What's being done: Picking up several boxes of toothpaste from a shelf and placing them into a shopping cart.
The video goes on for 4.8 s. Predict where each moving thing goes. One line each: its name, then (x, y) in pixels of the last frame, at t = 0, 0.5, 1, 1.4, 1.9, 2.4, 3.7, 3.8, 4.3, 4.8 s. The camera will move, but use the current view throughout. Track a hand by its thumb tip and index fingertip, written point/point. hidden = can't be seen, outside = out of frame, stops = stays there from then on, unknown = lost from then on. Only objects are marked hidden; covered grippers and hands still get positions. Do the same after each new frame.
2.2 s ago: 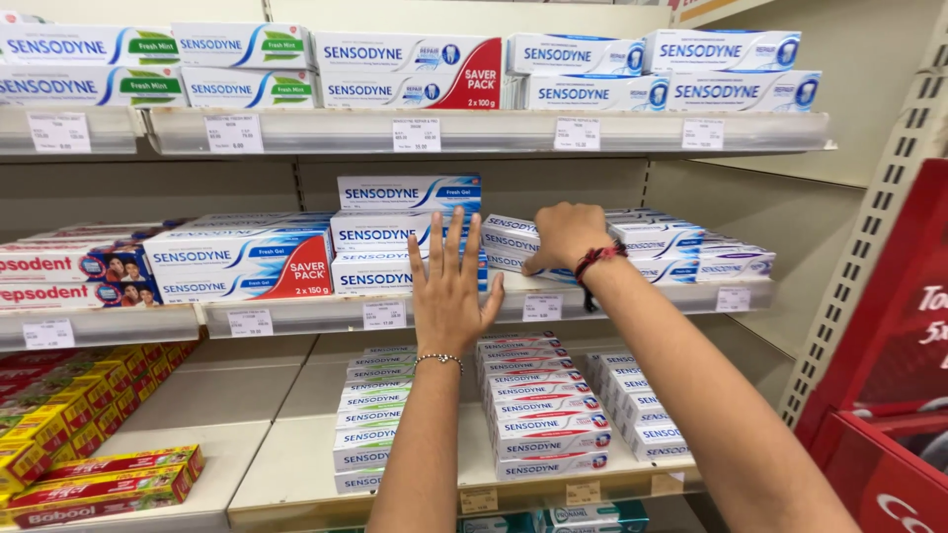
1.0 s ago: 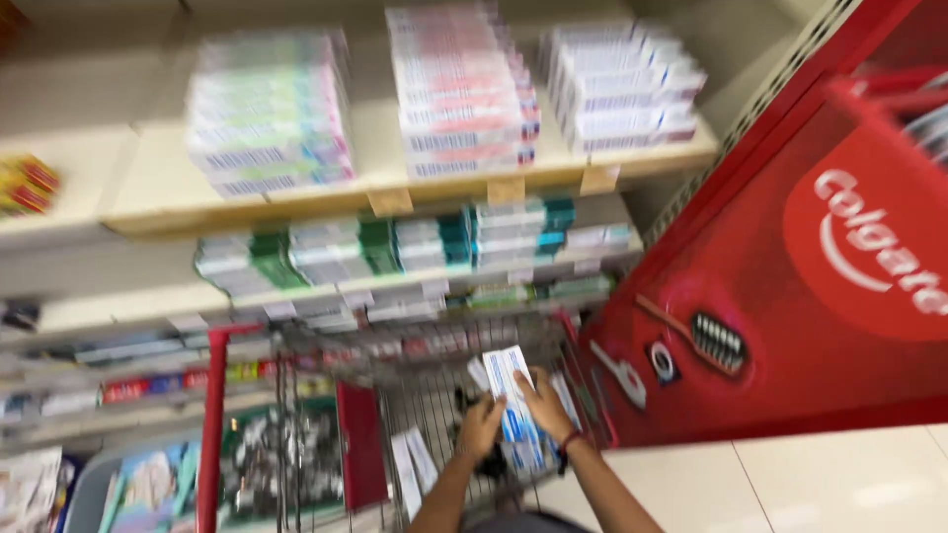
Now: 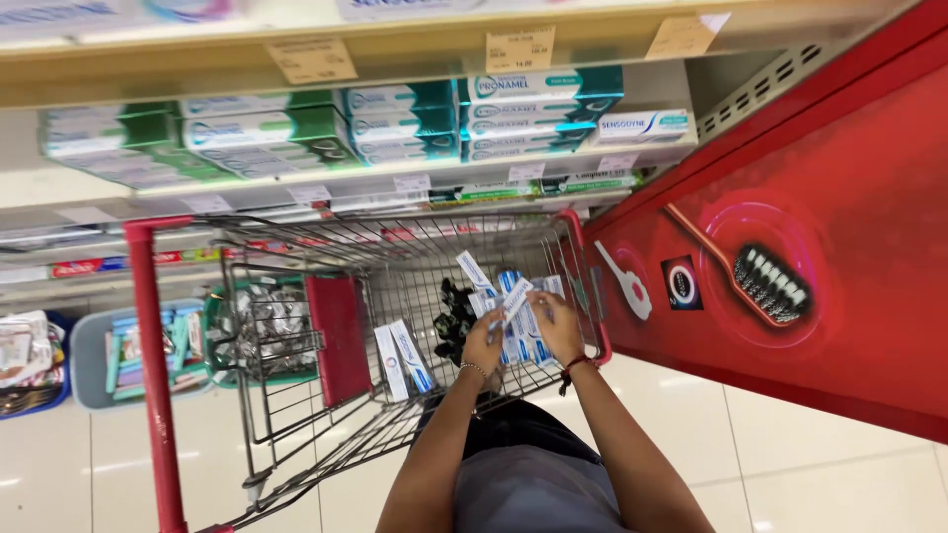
left hand: (501, 332)/(505, 314) (478, 178)/(491, 134) unknown
right hand: (532, 301)/(530, 293) (566, 147)/(557, 182) unknown

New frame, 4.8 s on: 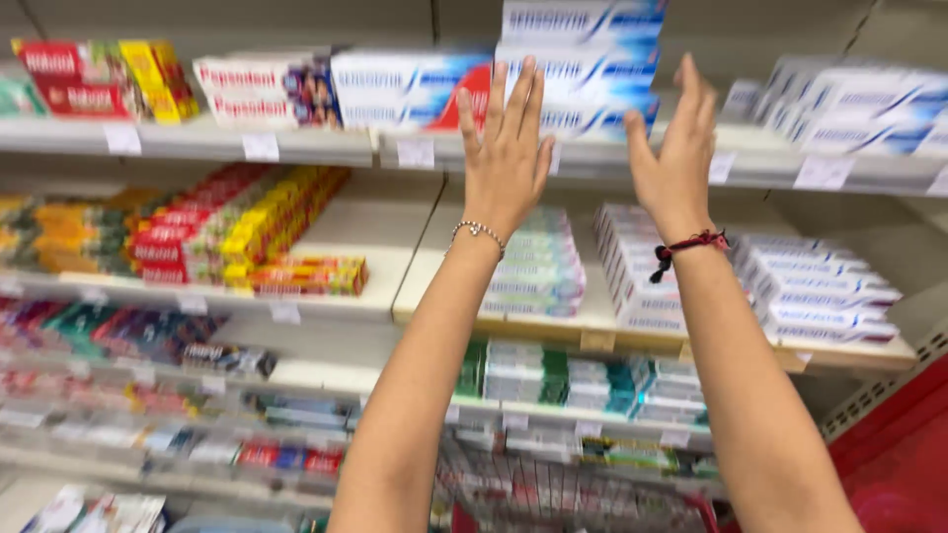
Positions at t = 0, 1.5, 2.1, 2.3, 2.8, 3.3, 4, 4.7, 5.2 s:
Sensodyne Fresh Gel box: (575, 118) (466, 232) (500, 452) outside outside outside hidden hidden hidden
Sensodyne Fresh Gel box: (575, 73) (568, 93) (536, 454) outside outside outside hidden hidden hidden
Sensodyne Fresh Gel box: hidden (521, 150) (521, 150) (521, 150) (521, 150) (521, 150) (521, 150) (547, 150) (536, 142)
left hand: (552, 136)/(537, 76) (496, 252)/(472, 241) (509, 472)/(495, 452) outside outside outside (544, 226)/(546, 189) (563, 181)/(571, 137) (531, 168)/(547, 133)
right hand: (633, 118)/(687, 68) (594, 152)/(623, 147) (533, 498)/(548, 457) outside outside outside (613, 176)/(644, 143) (624, 125)/(643, 95) (598, 63)/(646, 35)

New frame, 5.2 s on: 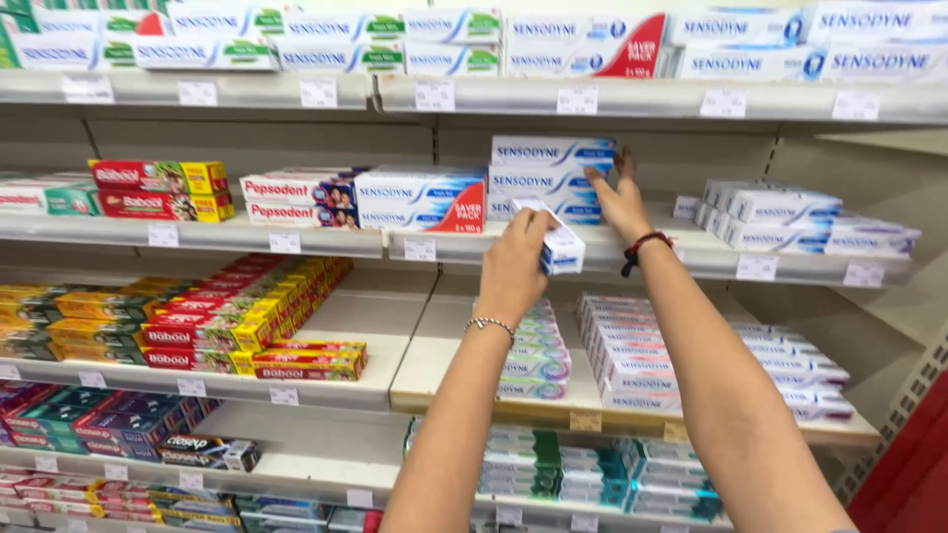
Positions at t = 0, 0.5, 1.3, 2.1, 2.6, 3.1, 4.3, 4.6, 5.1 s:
Sensodyne Fresh Gel box: (548, 235) (556, 242) (558, 242) (510, 515) outside outside hidden hidden hidden
Sensodyne Fresh Gel box: (552, 151) (559, 159) (574, 160) (544, 491) outside outside hidden hidden hidden
left hand: (536, 258)/(551, 227) (549, 278)/(549, 234) (556, 278)/(554, 234) (525, 514)/(477, 467) outside outside (543, 232)/(531, 185) (556, 228)/(512, 186) (583, 249)/(500, 184)
right hand: (590, 169)/(628, 146) (581, 177)/(621, 137) (573, 193)/(599, 161) outside outside outside (594, 203)/(603, 174) (575, 202)/(594, 176) (585, 185)/(568, 205)

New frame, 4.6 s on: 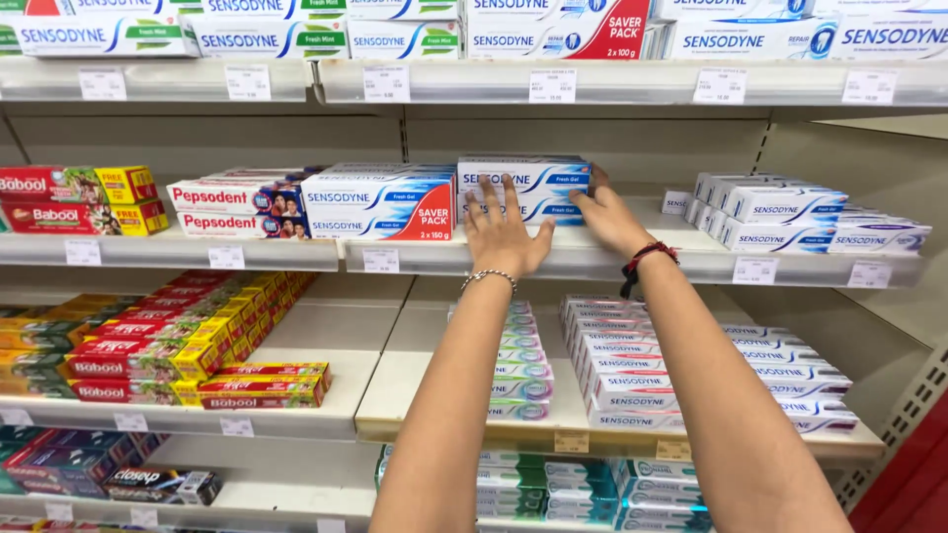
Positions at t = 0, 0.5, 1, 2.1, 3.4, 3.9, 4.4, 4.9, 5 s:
pair of Sensodyne Fresh Gel boxes: (523, 192) (519, 198) (522, 203) (534, 487) outside outside hidden hidden hidden
left hand: (553, 221)/(503, 174) (586, 246)/(489, 173) (566, 249)/(478, 171) (515, 525)/(477, 508) outside outside (520, 251)/(519, 214) (542, 231)/(494, 190) (542, 235)/(496, 194)
right hand: (572, 191)/(591, 162) (586, 172)/(566, 195) (556, 206)/(552, 205) (545, 521)/(574, 475) outside outside (564, 228)/(570, 189) (556, 204)/(569, 193) (559, 199)/(566, 188)

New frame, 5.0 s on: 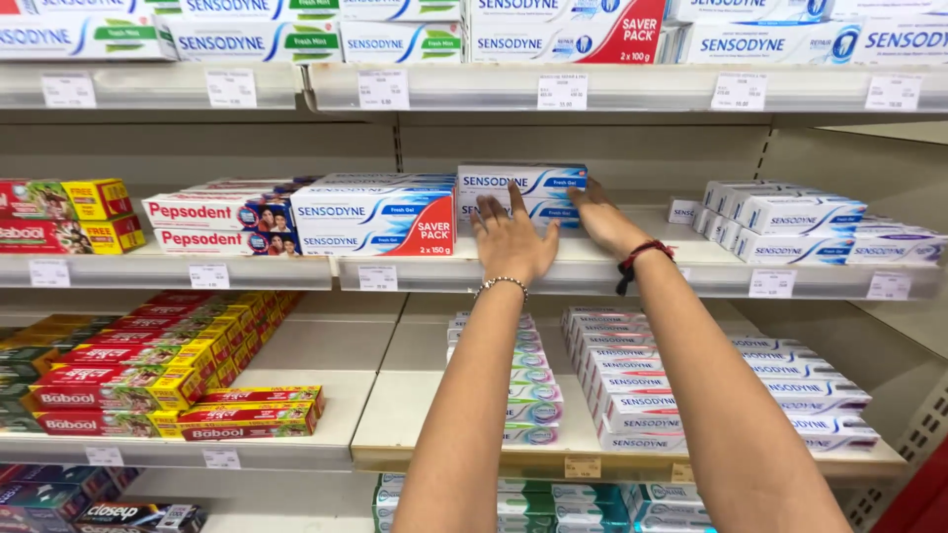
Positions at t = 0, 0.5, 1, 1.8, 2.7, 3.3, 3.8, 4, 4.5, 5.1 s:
Sensodyne Fresh Gel box: (521, 181) (513, 188) (500, 193) (497, 259) (518, 531) outside outside hidden hidden hidden
Sensodyne Fresh Gel box: (527, 212) (519, 217) (538, 229) (565, 200) (543, 521) outside outside hidden hidden hidden
left hand: (557, 223)/(508, 181) (579, 216)/(493, 168) (535, 203)/(496, 182) (492, 314)/(464, 292) outside outside outside outside (533, 463)/(535, 435) (535, 234)/(510, 208)
right hand: (573, 187)/(578, 177) (575, 176)/(552, 206) (531, 252)/(535, 212) (572, 238)/(582, 204) outside outside outside outside (571, 445)/(563, 436) (586, 209)/(591, 191)

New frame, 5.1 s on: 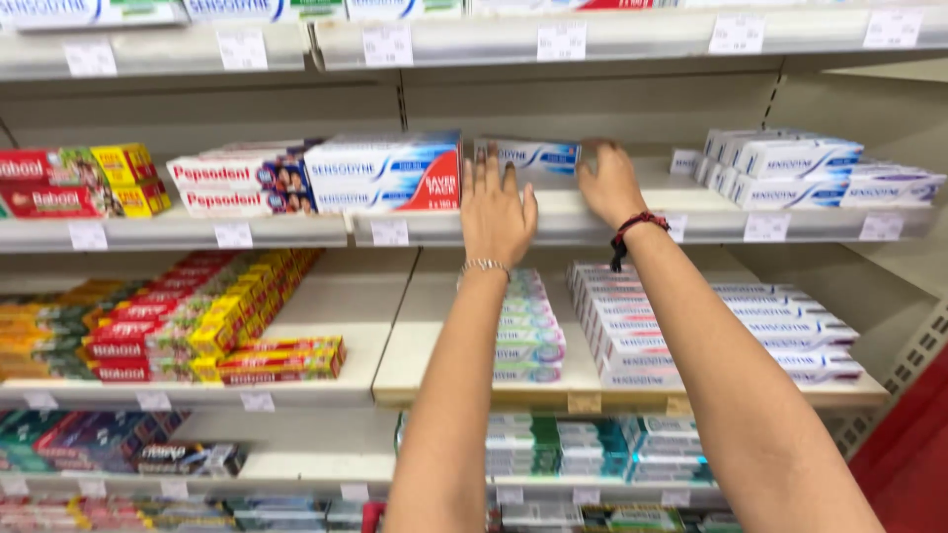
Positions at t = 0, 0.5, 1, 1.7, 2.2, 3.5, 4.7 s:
Sensodyne Fresh Gel box: (527, 155) (521, 156) (519, 159) (522, 156) (571, 157) outside outside
left hand: (529, 186)/(504, 161) (523, 193)/(504, 169) (520, 195)/(501, 173) (520, 189)/(504, 164) (525, 183)/(510, 124) outside outside
right hand: (580, 160)/(585, 141) (549, 176)/(564, 146) (548, 177)/(562, 157) (536, 179)/(553, 148) (591, 160)/(611, 133) outside outside

